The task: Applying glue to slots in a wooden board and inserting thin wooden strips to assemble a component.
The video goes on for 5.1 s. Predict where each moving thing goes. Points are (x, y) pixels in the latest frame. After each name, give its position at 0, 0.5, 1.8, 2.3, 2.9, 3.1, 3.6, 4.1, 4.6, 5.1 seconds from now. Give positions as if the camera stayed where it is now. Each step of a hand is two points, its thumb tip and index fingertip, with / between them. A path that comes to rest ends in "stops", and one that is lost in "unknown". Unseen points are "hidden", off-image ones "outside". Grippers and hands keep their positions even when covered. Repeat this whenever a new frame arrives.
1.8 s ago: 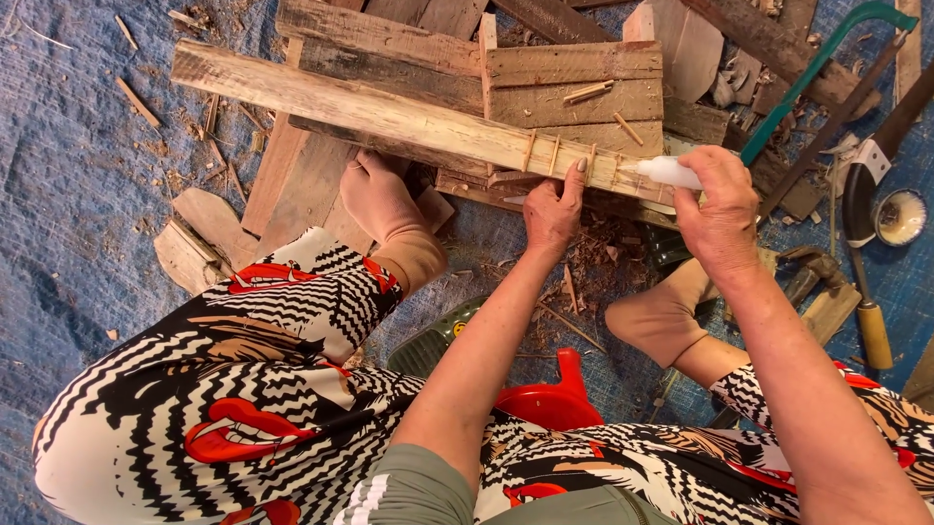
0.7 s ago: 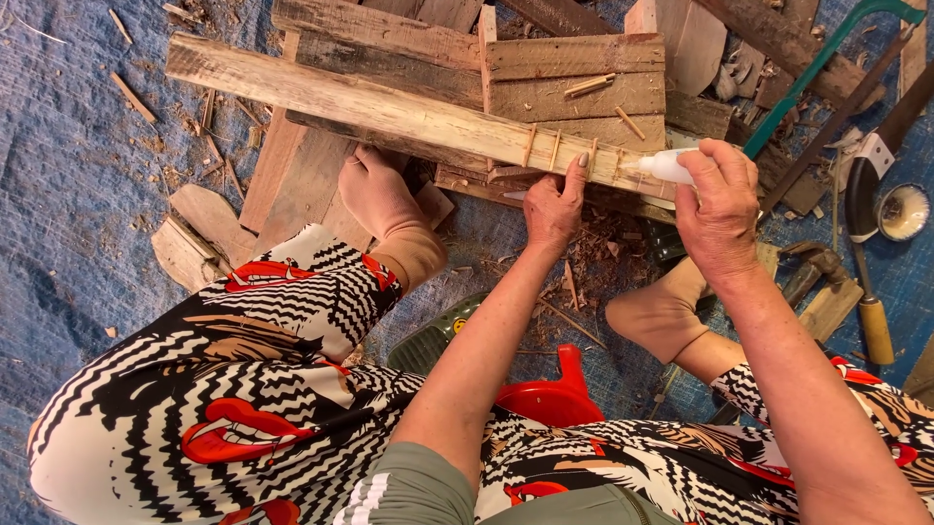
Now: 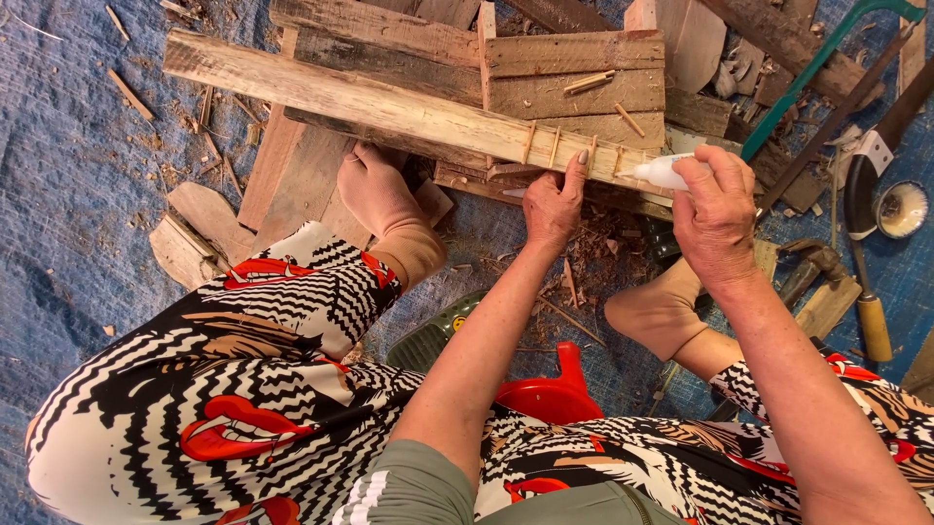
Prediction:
small white glue bottle: (667, 172) (664, 176) (669, 154) (678, 75) (658, 61) stops
thin wooden strip: (629, 120) (629, 120) (629, 120) (629, 120) (629, 120) (620, 110) (632, 107) (629, 157) (619, 156) (617, 158)
right hand: (684, 184)/(675, 164) (681, 185)/(672, 168) (690, 174)/(684, 144) (673, 98)/(695, 72) (651, 102)/(660, 88) (621, 118)/(624, 107) (638, 121)/(634, 103) (632, 164)/(634, 134) (626, 162)/(625, 137) (622, 174)/(642, 136)

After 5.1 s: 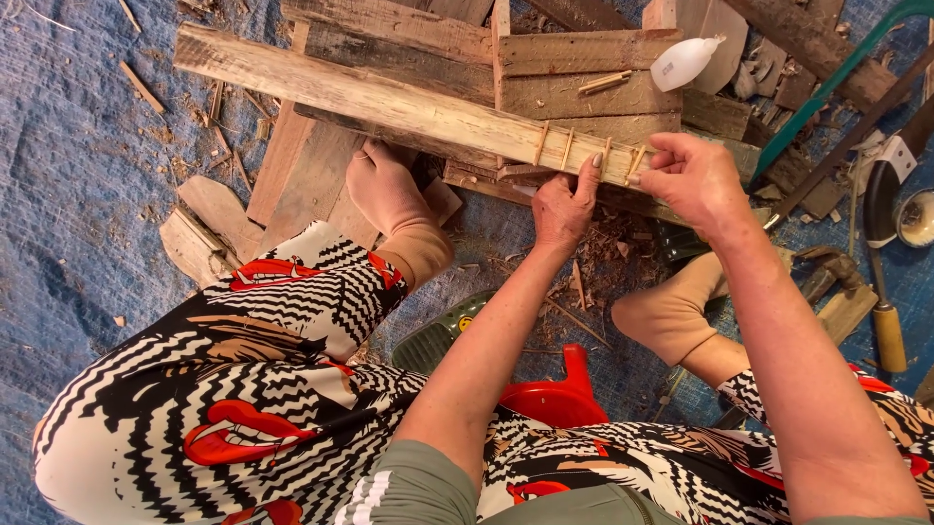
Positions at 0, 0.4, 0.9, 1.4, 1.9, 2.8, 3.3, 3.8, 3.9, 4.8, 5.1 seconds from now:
left hand: (599, 160)/(589, 196) (598, 161)/(588, 199) (598, 163)/(588, 198) (596, 161)/(587, 195) (596, 162)/(586, 194) (593, 163)/(580, 203) (595, 163)/(583, 204) (595, 162)/(585, 196) (595, 163)/(586, 195) (588, 166)/(580, 206) (573, 158)/(575, 208)
right hand: (639, 180)/(661, 140) (624, 190)/(646, 144) (626, 193)/(643, 145) (619, 195)/(636, 147) (617, 193)/(635, 147) (615, 196)/(630, 151) (619, 196)/(636, 150) (624, 195)/(639, 145) (622, 195)/(641, 141) (711, 189)/(714, 187) (699, 180)/(701, 178)

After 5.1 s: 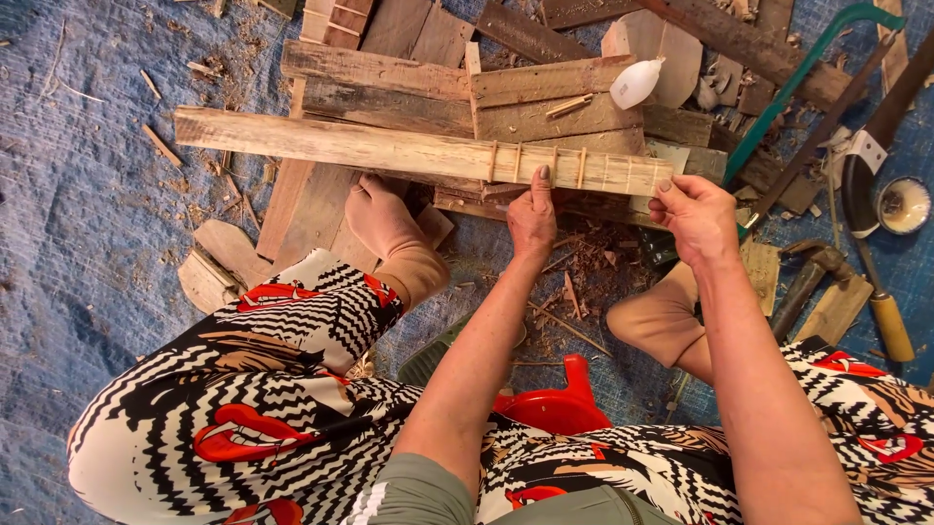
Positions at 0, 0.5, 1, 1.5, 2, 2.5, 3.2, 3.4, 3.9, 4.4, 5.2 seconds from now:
small white glue bottle: (635, 83) (635, 83) (635, 83) (635, 83) (636, 83) (665, 118) (649, 158) (646, 156) (642, 151) (644, 146) (642, 137)
left hand: (541, 170)/(551, 216) (539, 173)/(554, 210) (544, 167)/(561, 201) (538, 170)/(547, 211) (544, 170)/(560, 201) (545, 171)/(542, 220) (544, 172)/(552, 217) (545, 173)/(556, 215) (548, 166)/(566, 198) stops
right hand: (662, 179)/(666, 178) (656, 179)/(658, 182) (596, 189)/(607, 134) (639, 133)/(674, 93) (624, 105)/(647, 72) (660, 130)/(676, 105) (662, 170)/(652, 148) (662, 168)/(650, 146) (660, 159)/(644, 143) (663, 146)/(644, 137) (665, 139)/(644, 128)

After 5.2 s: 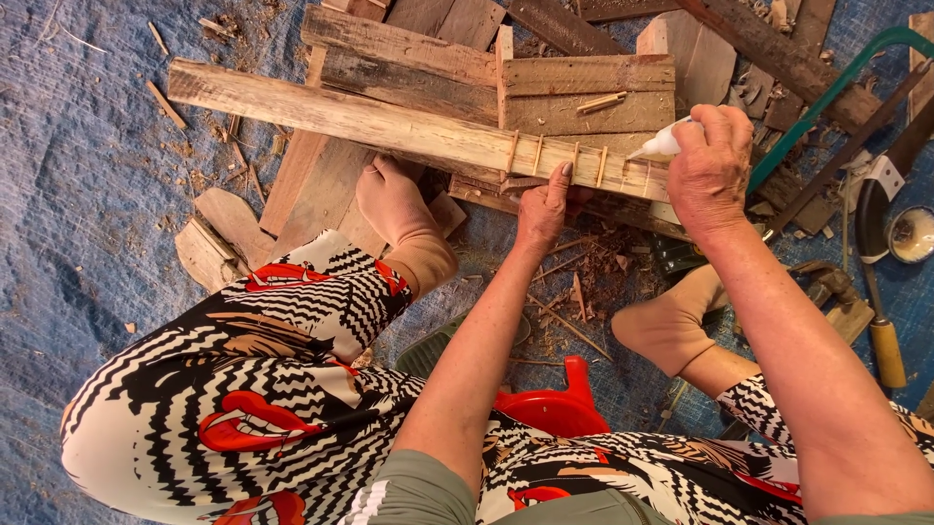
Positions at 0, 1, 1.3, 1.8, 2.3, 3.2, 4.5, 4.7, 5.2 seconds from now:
small white glue bottle: (667, 140) (662, 161) (663, 156) (660, 160) (662, 160) (664, 86) stops
thin wooden strip: (601, 104) (601, 104) (601, 104) (601, 104) (601, 104) (601, 104) (579, 105) (576, 105) (618, 143)
left hand: (571, 164)/(586, 198) (568, 162)/(582, 194) (568, 163)/(580, 195) (570, 160)/(583, 196) (570, 159)/(582, 194) (568, 161)/(564, 209) (564, 158)/(558, 209) stops
right hand: (696, 144)/(676, 130) (690, 161)/(670, 154) (688, 151)/(669, 147) (685, 159)/(667, 155) (688, 161)/(669, 153) (653, 109)/(682, 79) (592, 90)/(581, 103) (585, 90)/(575, 104) (603, 88)/(596, 91)

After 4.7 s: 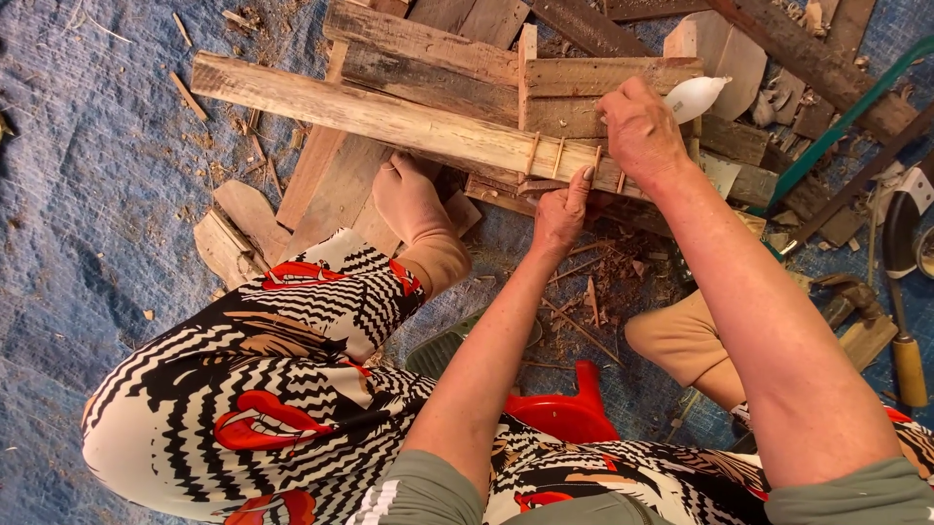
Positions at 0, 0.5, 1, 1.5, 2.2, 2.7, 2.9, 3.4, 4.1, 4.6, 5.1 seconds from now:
thin wooden strip: (601, 118) (643, 158) (686, 200) (638, 181) stops
left hand: (587, 170)/(575, 221) (589, 171)/(576, 221) (588, 175)/(585, 223) (588, 177)/(583, 226) (591, 174)/(595, 218) (587, 177)/(591, 219) (587, 179)/(591, 218) (586, 179)/(588, 220) (582, 178)/(583, 223) (592, 172)/(595, 221) (585, 177)/(581, 224)
right hand: (611, 104)/(601, 116) (630, 102)/(623, 105) (701, 178)/(702, 171) (655, 157)/(652, 155) (624, 202)/(654, 159) (642, 211)/(654, 162) (644, 211)/(655, 163) (644, 214)/(649, 164) stops

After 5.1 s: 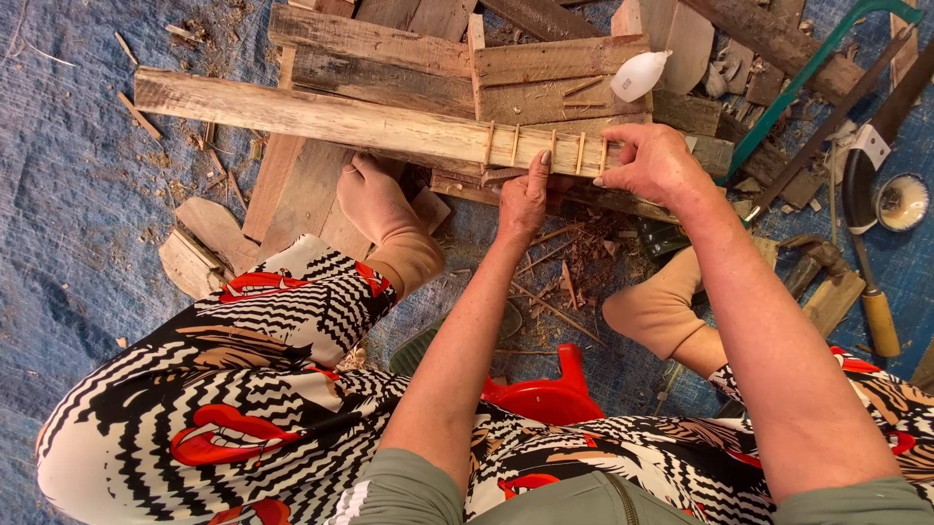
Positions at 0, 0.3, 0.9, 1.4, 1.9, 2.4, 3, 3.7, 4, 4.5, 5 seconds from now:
left hand: (545, 157)/(549, 205) (549, 151)/(561, 196) (549, 152)/(564, 191) (547, 157)/(558, 198) (549, 151)/(565, 190) (547, 159)/(556, 201) (547, 157)/(554, 202) (545, 159)/(556, 198) (550, 152)/(565, 191) (547, 159)/(556, 199) (548, 159)/(554, 203)
right hand: (604, 188)/(605, 141) (602, 189)/(604, 142) (603, 186)/(605, 141) (610, 187)/(609, 140) (608, 186)/(611, 136) (609, 186)/(611, 136) (610, 185)/(614, 131) (611, 183)/(608, 134) (612, 180)/(604, 132) (609, 179)/(609, 131) (624, 158)/(625, 140)

